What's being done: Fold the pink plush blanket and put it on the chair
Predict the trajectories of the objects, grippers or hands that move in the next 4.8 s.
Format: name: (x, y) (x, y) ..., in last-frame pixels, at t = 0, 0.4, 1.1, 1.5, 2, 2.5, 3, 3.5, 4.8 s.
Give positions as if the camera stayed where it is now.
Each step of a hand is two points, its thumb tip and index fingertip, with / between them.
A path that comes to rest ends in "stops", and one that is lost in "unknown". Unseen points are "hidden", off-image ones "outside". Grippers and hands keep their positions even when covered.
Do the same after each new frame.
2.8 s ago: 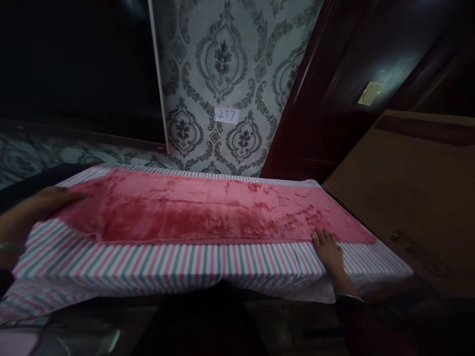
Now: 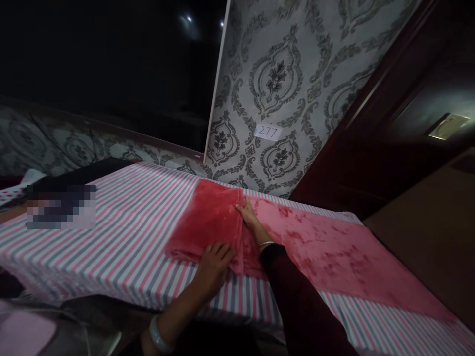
pink plush blanket: (282, 240) (291, 241) (287, 239) (286, 240) (289, 242) stops
left hand: (221, 264)/(236, 252) (235, 258)/(247, 246) (220, 199)/(220, 191) (223, 202)/(222, 194) (224, 201)/(223, 192) (221, 217)/(221, 207) (218, 222)/(220, 211) (215, 235)/(218, 220) (224, 210)/(222, 215)
right hand: (234, 205)/(239, 194) (243, 204)/(246, 191) (243, 200)/(244, 189) (248, 205)/(248, 196) (235, 207)/(239, 199) unknown

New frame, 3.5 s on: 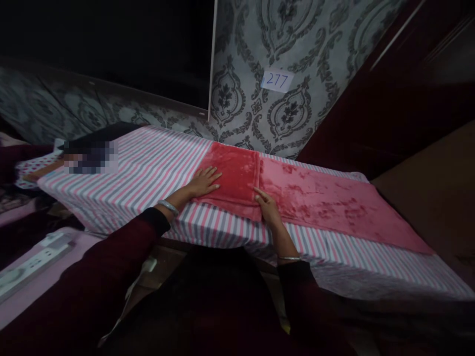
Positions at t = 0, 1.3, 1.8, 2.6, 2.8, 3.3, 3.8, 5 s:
left hand: (218, 186)/(221, 175) (225, 162)/(223, 167) (224, 166)/(232, 159) (225, 167)/(233, 170) (234, 178)/(242, 179) (236, 186)/(245, 190) (220, 183)/(222, 179) (221, 207)/(226, 197)
right hand: (254, 196)/(251, 188) (254, 190)/(256, 192) (258, 188)/(260, 182) (257, 201)/(250, 198) (257, 204)/(248, 201) (256, 200)/(253, 194) (255, 199)/(250, 196) (258, 209)/(248, 204)

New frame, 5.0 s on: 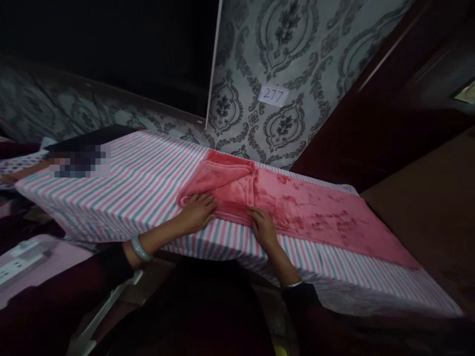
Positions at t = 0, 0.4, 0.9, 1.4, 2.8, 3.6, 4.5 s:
pink plush blanket: (282, 204) (278, 203) (282, 201) (282, 203) (276, 195) stops
left hand: (216, 217)/(221, 206) (241, 229)/(245, 212) (218, 179)/(222, 172) (223, 180)/(223, 165) (223, 190)/(226, 182) (218, 171)/(219, 164) (220, 163)/(214, 156)
right hand: (253, 219)/(244, 214) (252, 219)/(243, 213) (243, 218)/(237, 209) (245, 216)/(238, 209) (236, 193)/(239, 178) (241, 171)/(241, 163) (234, 170)/(241, 165)

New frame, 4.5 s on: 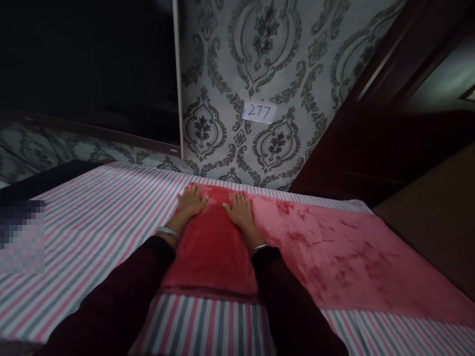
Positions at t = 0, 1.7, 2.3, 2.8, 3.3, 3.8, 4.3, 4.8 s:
pink plush blanket: (282, 247) (282, 247) (282, 247) (282, 247) (264, 243) (277, 244) (291, 247) (280, 238)
right hand: (224, 203)/(233, 194) (226, 265)/(218, 242) (209, 269)/(203, 242) (291, 263)/(287, 242) (447, 283)/(439, 271) (445, 271)/(436, 269) (440, 272)/(431, 269) (375, 240)/(371, 230)

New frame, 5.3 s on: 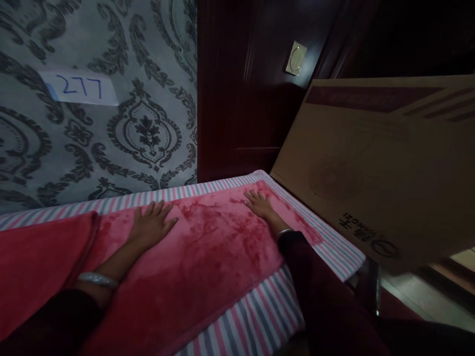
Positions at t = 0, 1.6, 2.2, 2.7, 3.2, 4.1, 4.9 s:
pink plush blanket: (160, 265) (145, 271) outside outside outside (27, 349) (24, 353)
left hand: (172, 218)/(170, 204) (174, 215)/(167, 203) (171, 218)/(179, 228) (175, 236)/(170, 210) (140, 248)/(143, 224) (150, 224)/(148, 213) (170, 232)/(166, 213)
right hand: (244, 200)/(244, 192) (284, 210)/(288, 212) (208, 229)/(200, 217) (193, 298)/(181, 261) (128, 344)/(126, 301) (152, 353)/(126, 323) (164, 288)/(171, 254)

